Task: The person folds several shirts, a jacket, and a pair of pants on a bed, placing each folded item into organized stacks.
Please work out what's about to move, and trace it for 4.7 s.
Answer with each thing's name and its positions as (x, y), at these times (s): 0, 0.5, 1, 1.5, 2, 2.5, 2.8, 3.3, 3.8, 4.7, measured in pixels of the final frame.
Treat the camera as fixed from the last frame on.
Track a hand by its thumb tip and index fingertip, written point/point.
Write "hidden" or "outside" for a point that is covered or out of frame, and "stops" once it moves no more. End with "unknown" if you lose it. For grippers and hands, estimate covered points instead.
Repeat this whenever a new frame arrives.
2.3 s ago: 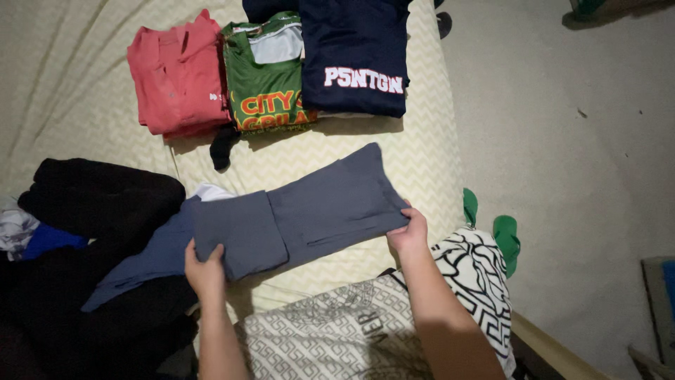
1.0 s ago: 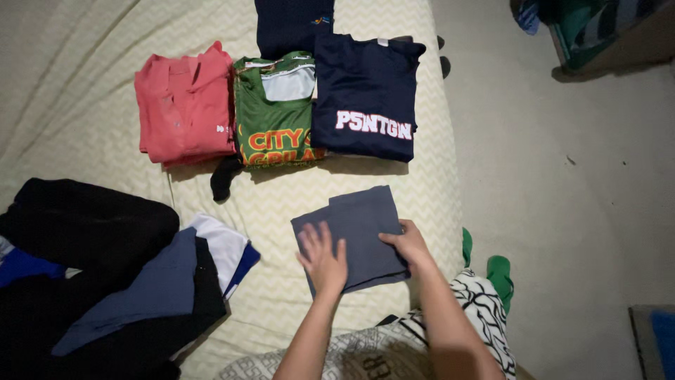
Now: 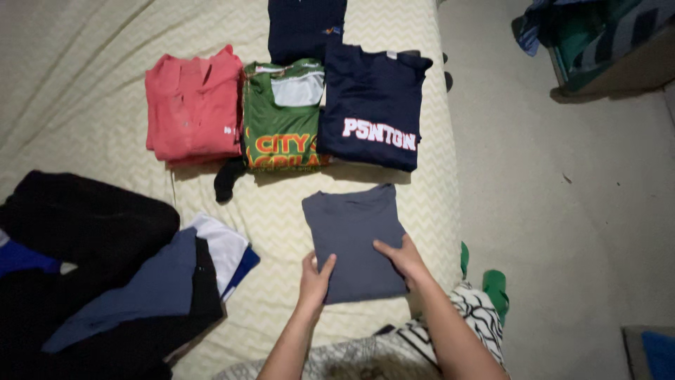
gray T-shirt: (355, 241) (399, 116) (379, 75) (374, 96) (381, 91) stops
slate blue shirt: (145, 292) (145, 292) (145, 292) (145, 292) (133, 291) (159, 312) (239, 302) (335, 271) (317, 268) (343, 279)
left hand: (335, 258)/(316, 251) (366, 147)/(358, 123) (377, 103)/(374, 70) (329, 175)/(325, 147) (208, 269)/(173, 255) (248, 293)/(222, 274) (248, 321)/(261, 296) (285, 240)/(305, 224) (318, 239)/(333, 219) (306, 251)/(329, 241)
right hand: (379, 242)/(393, 237) (430, 138)/(445, 125) (383, 105)/(400, 80) (366, 130)/(380, 98) (257, 255)/(263, 230) (244, 262)/(224, 274) (290, 274)/(268, 276) (405, 260)/(379, 247) (324, 340)/(312, 285) (375, 265)/(375, 258)

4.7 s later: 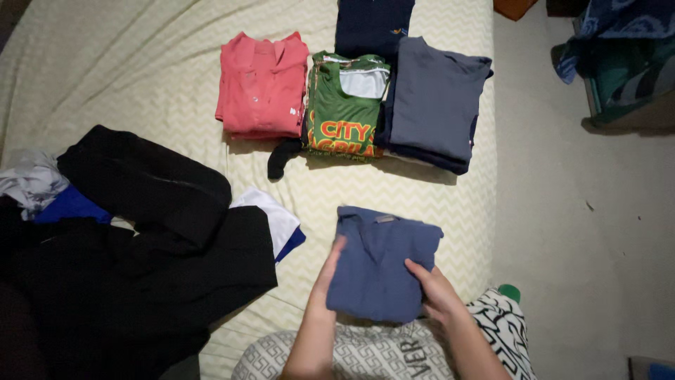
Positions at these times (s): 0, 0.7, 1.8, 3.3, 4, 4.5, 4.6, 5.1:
slate blue shirt: (382, 264) (433, 228) (440, 223) (438, 203) stops
black shirt: (216, 269) (216, 269) (201, 278) outside outside outside (409, 358) (366, 325)
left hand: (340, 237)/(362, 232) (406, 238)/(403, 219) (280, 246)/(238, 233) outside/(394, 378) outside (427, 359)/(423, 309) (419, 331)/(411, 286) (386, 286)/(400, 274)
right hand: (409, 257)/(405, 254) (455, 245)/(456, 235) (390, 239)/(392, 216) outside (423, 275)/(421, 251) (393, 273)/(384, 247) (414, 260)/(388, 245) (383, 256)/(369, 242)

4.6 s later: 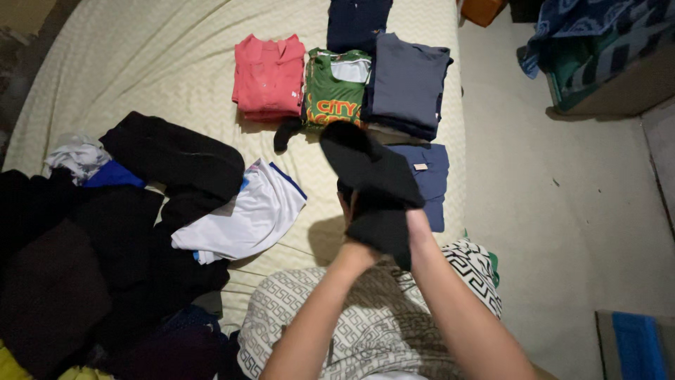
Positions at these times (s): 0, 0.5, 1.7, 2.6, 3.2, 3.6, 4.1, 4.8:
black shirt: (378, 195) (358, 218) (350, 201) (376, 197) (361, 203) (360, 208) (371, 197) (410, 181)
left hand: (392, 214)/(386, 188) (375, 222)/(386, 216) (285, 200)/(275, 187) (315, 220)/(300, 215) (304, 225)/(296, 212) (332, 220)/(315, 214) (332, 202)/(353, 205) (391, 196)/(369, 176)
right hand: (392, 186)/(374, 183) (369, 186)/(359, 182) (450, 204)/(445, 202) (343, 220)/(347, 201) (329, 202)/(334, 209) (374, 196)/(383, 195) (387, 208)/(374, 205) (437, 223)/(439, 225)

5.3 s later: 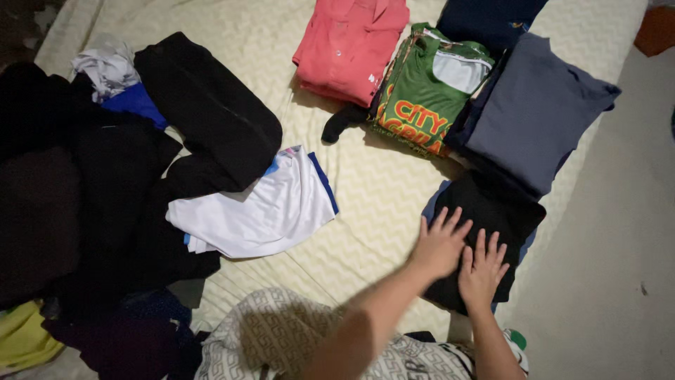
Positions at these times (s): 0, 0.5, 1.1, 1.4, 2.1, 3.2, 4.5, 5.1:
white and light blue jersey: (264, 211) (252, 214) (413, 260) (391, 269) (377, 266) (420, 304) (376, 224) (370, 226)
royal blue garment: hidden (320, 188) (320, 188) (264, 193) (113, 158) (135, 134) stops
left hand: (458, 243)/(464, 218) (317, 200)/(295, 187) (312, 250)/(301, 206) (252, 185)/(254, 155) (233, 192)/(205, 150) (314, 88)/(352, 67) (270, 254)/(270, 259) (220, 228)/(227, 234)
right hand: (466, 250)/(482, 232) (382, 229)/(389, 213) (447, 244)/(427, 229) (399, 270)/(396, 263) (369, 272)/(373, 261) (652, 347)/(651, 281) (359, 286)/(358, 270) (474, 314)/(481, 315)

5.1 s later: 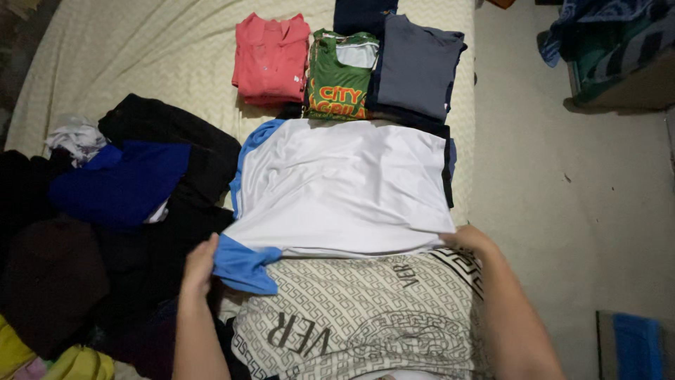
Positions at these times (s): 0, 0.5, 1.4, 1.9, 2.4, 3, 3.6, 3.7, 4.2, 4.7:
white and light blue jersey: (337, 195) (347, 207) (339, 169) (324, 36) (352, 191) (343, 199) (348, 201) (349, 212) (348, 217) (315, 212)
left hand: (217, 238)/(224, 244) (160, 217)/(184, 221) (167, 147)/(175, 144) outside (219, 225)/(216, 226) (273, 152)/(258, 140) (244, 174)/(237, 176) (247, 196)/(237, 196) (282, 208)/(269, 190) (364, 207)/(371, 203)
right hand: (440, 237)/(448, 238) (524, 186)/(501, 190) (536, 144)/(534, 149) (538, 123)/(538, 125) (495, 226)/(500, 231) (436, 154)/(430, 139) (476, 197)/(476, 194) (473, 215)/(470, 213) (448, 219)/(443, 227) (388, 219)/(392, 198)

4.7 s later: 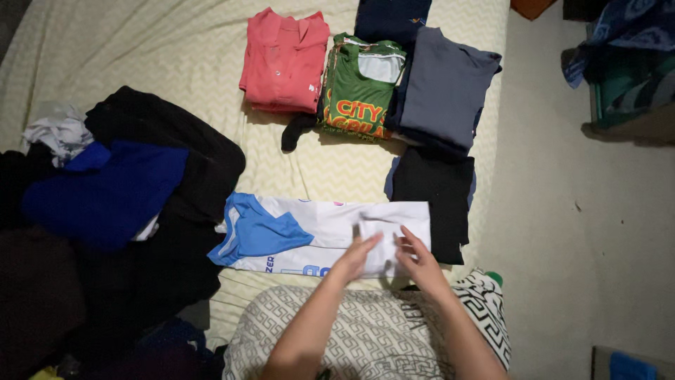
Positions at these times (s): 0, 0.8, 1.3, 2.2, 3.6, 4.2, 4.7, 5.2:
white and light blue jersey: (322, 237) (349, 242) (315, 238) (320, 229) (365, 65) (365, 73) stops
black zippered jacket: (185, 137) (185, 137) (185, 137) (185, 137) (185, 137) (180, 126) (273, 169) (363, 261)
left hand: (375, 237)/(383, 230) (396, 244)/(392, 227) (286, 236)/(287, 228) (295, 243)/(319, 232) (364, 110)/(364, 83) (242, 174)/(209, 153) (297, 226)/(295, 199) (359, 290)/(345, 259)
right hand: (402, 255)/(407, 231) (415, 270)/(412, 254) (345, 254)/(353, 231) (361, 237)/(361, 232) (361, 100)/(370, 77) (338, 256)/(342, 224) (374, 191)/(362, 192) (386, 227)/(375, 227)

